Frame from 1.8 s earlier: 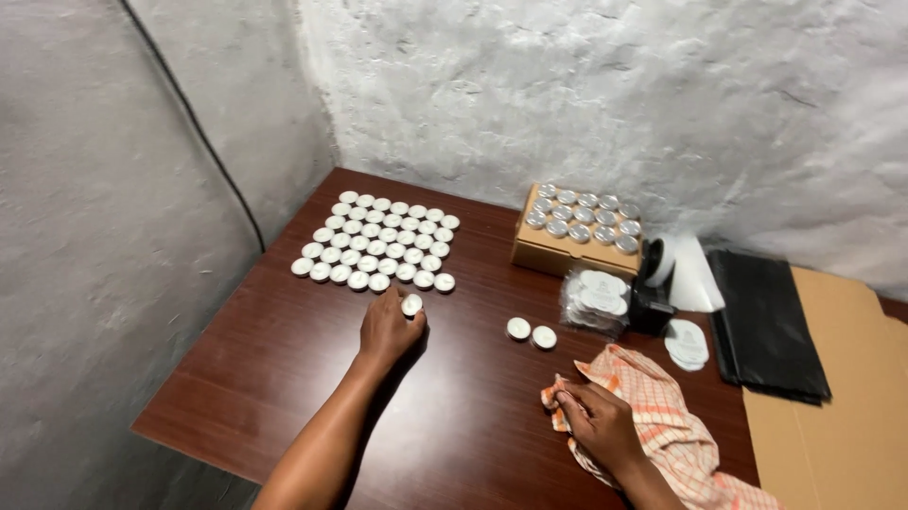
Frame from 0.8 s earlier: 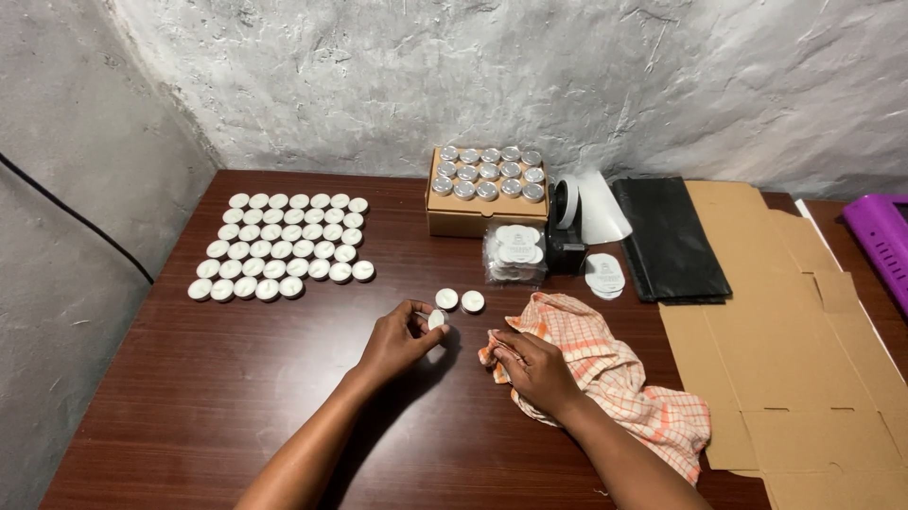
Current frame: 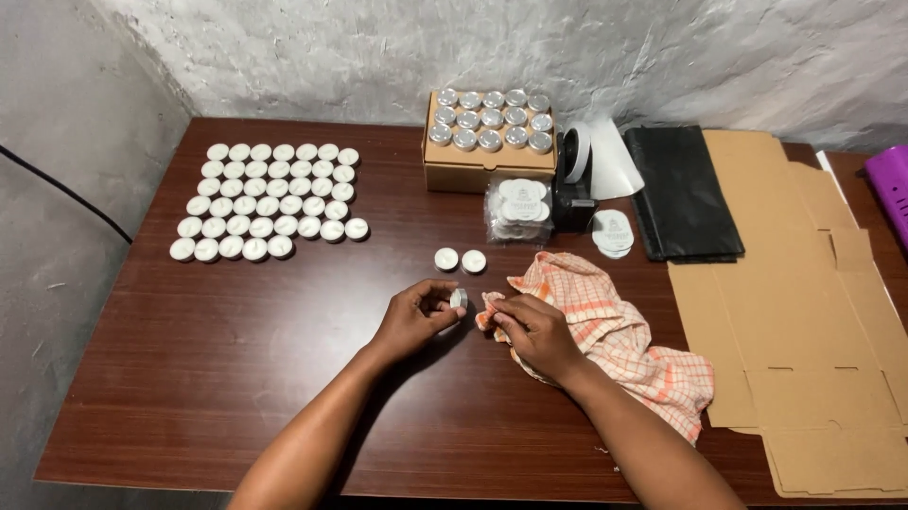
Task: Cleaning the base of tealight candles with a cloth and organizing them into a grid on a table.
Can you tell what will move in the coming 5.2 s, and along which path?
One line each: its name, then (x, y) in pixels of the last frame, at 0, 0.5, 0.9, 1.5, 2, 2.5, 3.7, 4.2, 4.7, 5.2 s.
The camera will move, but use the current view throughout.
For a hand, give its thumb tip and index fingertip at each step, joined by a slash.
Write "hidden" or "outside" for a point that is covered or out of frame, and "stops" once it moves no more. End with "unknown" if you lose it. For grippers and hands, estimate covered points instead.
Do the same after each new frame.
white tealight candle: (458, 300) (471, 309) (470, 319) (473, 325) (475, 318) (472, 305) (477, 310) (474, 307) (479, 310) (479, 313)
left hand: (460, 316)/(452, 287) (477, 326)/(472, 295) (478, 334)/(476, 303) (474, 341)/(478, 307) (475, 333)/(483, 297) (469, 317)/(473, 286) (479, 318)/(477, 291) (475, 316)/(471, 288) (480, 321)/(478, 292) (482, 324)/(479, 292)
right hand: (494, 314)/(488, 302) (485, 323)/(480, 313) (485, 331)/(469, 319) (487, 326)/(477, 317) (492, 317)/(485, 302) (492, 319)/(487, 299) (489, 316)/(481, 308) (488, 321)/(481, 313) (493, 320)/(484, 311) (495, 315)/(483, 307)

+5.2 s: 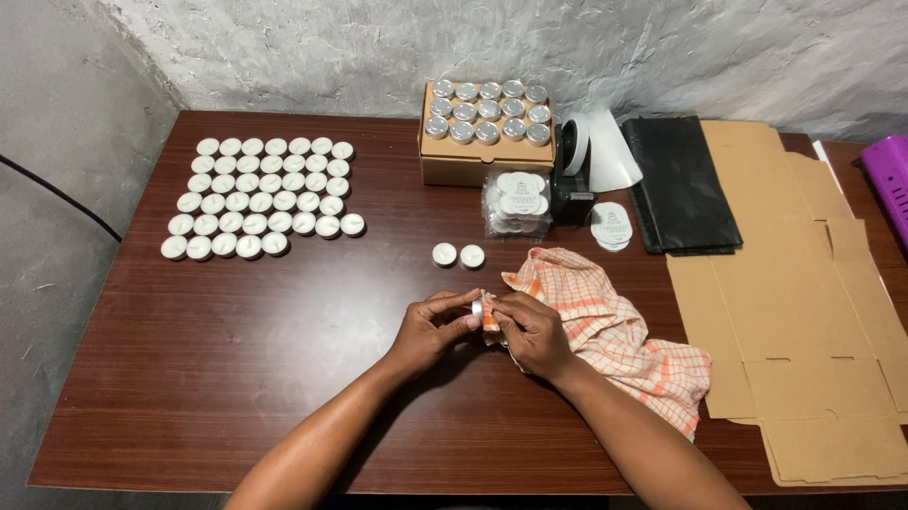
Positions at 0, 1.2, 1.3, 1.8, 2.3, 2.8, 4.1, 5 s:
left hand: (480, 320)/(477, 288) (478, 323)/(476, 289) (478, 326)/(475, 288) (475, 329)/(468, 305) (476, 319)/(477, 288) stops

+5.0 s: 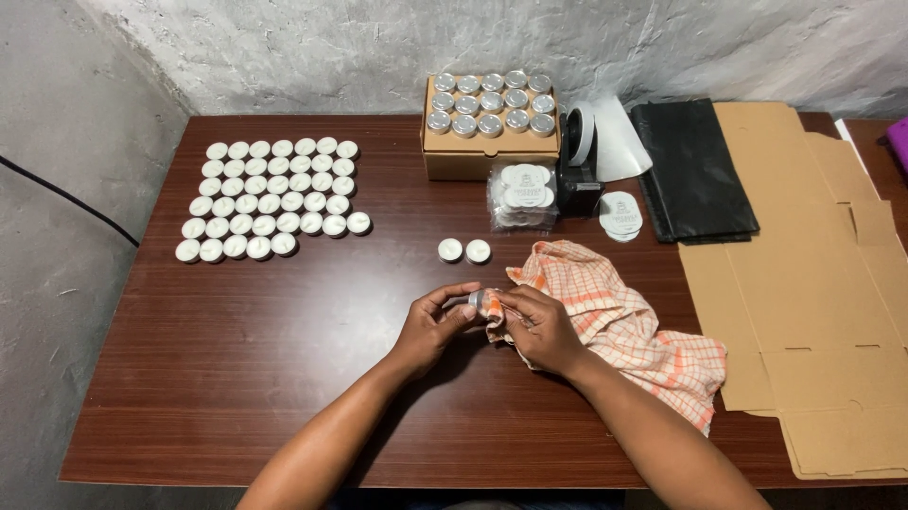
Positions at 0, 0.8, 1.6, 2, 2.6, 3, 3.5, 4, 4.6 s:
white tealight candle: (475, 300) (476, 299) (478, 309) (484, 315) (429, 256) (421, 249) stops
orange and white checked cloth: (617, 320) (617, 320) (618, 321) (618, 322) (620, 322) (618, 321) (619, 323) (621, 323) (598, 318)
left hand: (477, 311)/(479, 287) (480, 311)/(472, 287) (484, 317)/(477, 293) (487, 321)/(485, 291) (438, 267)/(424, 236) (426, 260)/(416, 226) (429, 265)/(410, 228) (399, 260)/(381, 230) (296, 251)/(269, 236)
right hand: (498, 312)/(489, 294) (496, 310)/(489, 303) (495, 321)/(485, 313) (500, 311)/(488, 302) stops

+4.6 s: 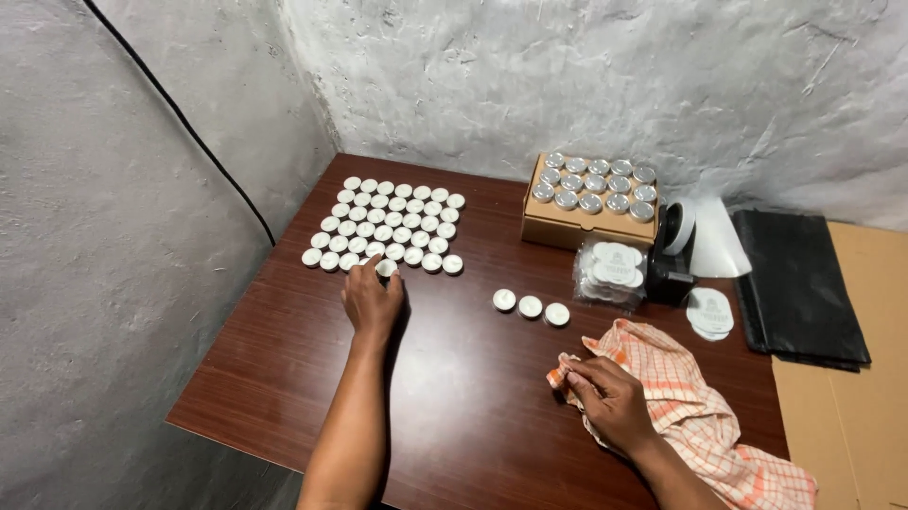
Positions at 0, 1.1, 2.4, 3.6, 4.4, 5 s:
white tealight candle: (386, 268) (389, 272) (450, 281) (527, 325) (545, 348) (557, 357)
orange and white checked cloth: (675, 405) (677, 409) (697, 421) stops
left hand: (396, 274)/(377, 257) (402, 278)/(381, 270) (455, 291)/(439, 272) (521, 347)/(516, 317) (539, 365)/(538, 334) (549, 377)/(550, 344)
right hand: (571, 378)/(565, 360) (569, 377)/(562, 361) (571, 368)/(580, 346) (563, 383)/(564, 372) (568, 369)/(565, 358) (572, 369)/(569, 357)

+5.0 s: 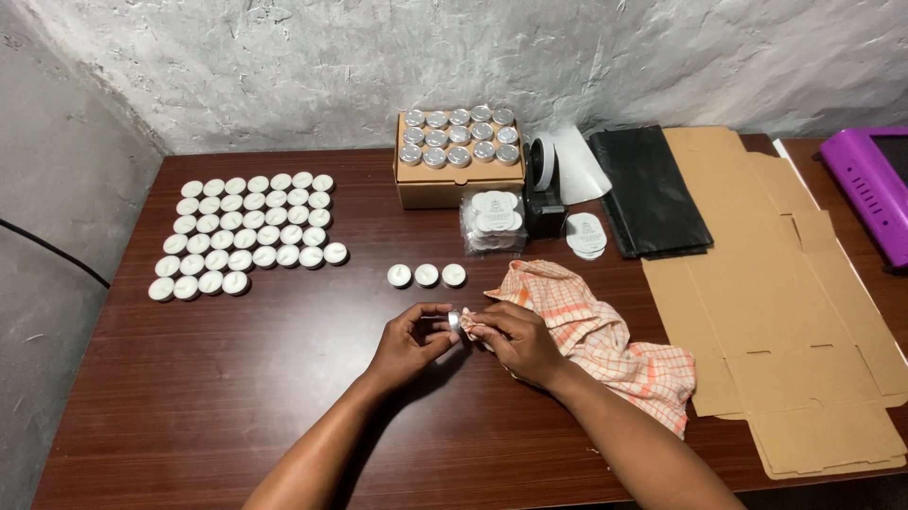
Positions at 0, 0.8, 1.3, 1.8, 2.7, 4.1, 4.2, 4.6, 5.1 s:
white tealight candle: (454, 322) (461, 327) (460, 325) (458, 325) (460, 326) (459, 325) (460, 327) (461, 338) (465, 339)

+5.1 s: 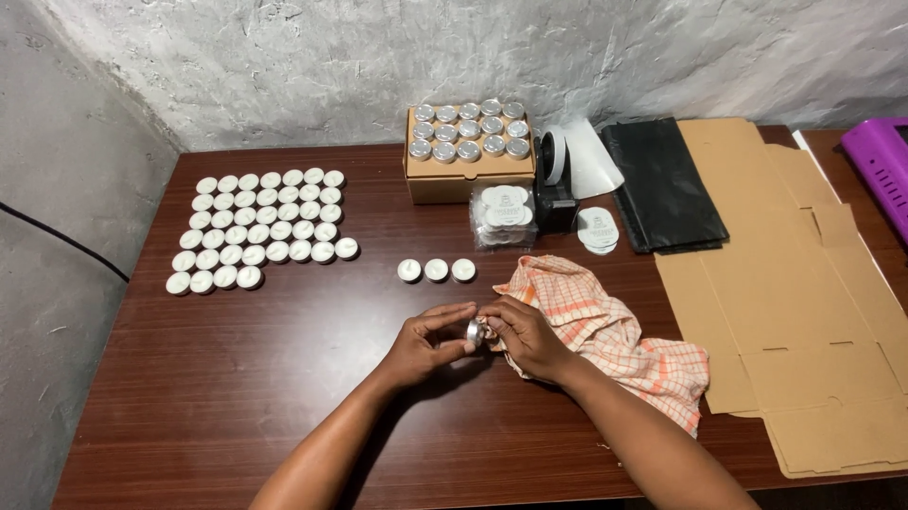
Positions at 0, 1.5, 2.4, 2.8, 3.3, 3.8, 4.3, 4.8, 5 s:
white tealight candle: (474, 333) (467, 322) (476, 330) (470, 325) (466, 313) (464, 313) (471, 320) (475, 332) (475, 330)
left hand: (472, 346)/(472, 304) (472, 332)/(465, 298) (475, 343)/(474, 302) (468, 333)/(473, 304) (464, 319)/(464, 298) (465, 321)/(458, 306) (469, 327)/(465, 301) (475, 343)/(462, 292) (475, 342)/(470, 297)
right hand: (491, 316)/(474, 313) (480, 328)/(472, 324) (491, 317)/(472, 310) (490, 318)/(473, 311) (480, 331)/(482, 314) (476, 333)/(483, 318) (477, 332)/(469, 324) (486, 324)/(472, 315) (487, 322)/(473, 313)

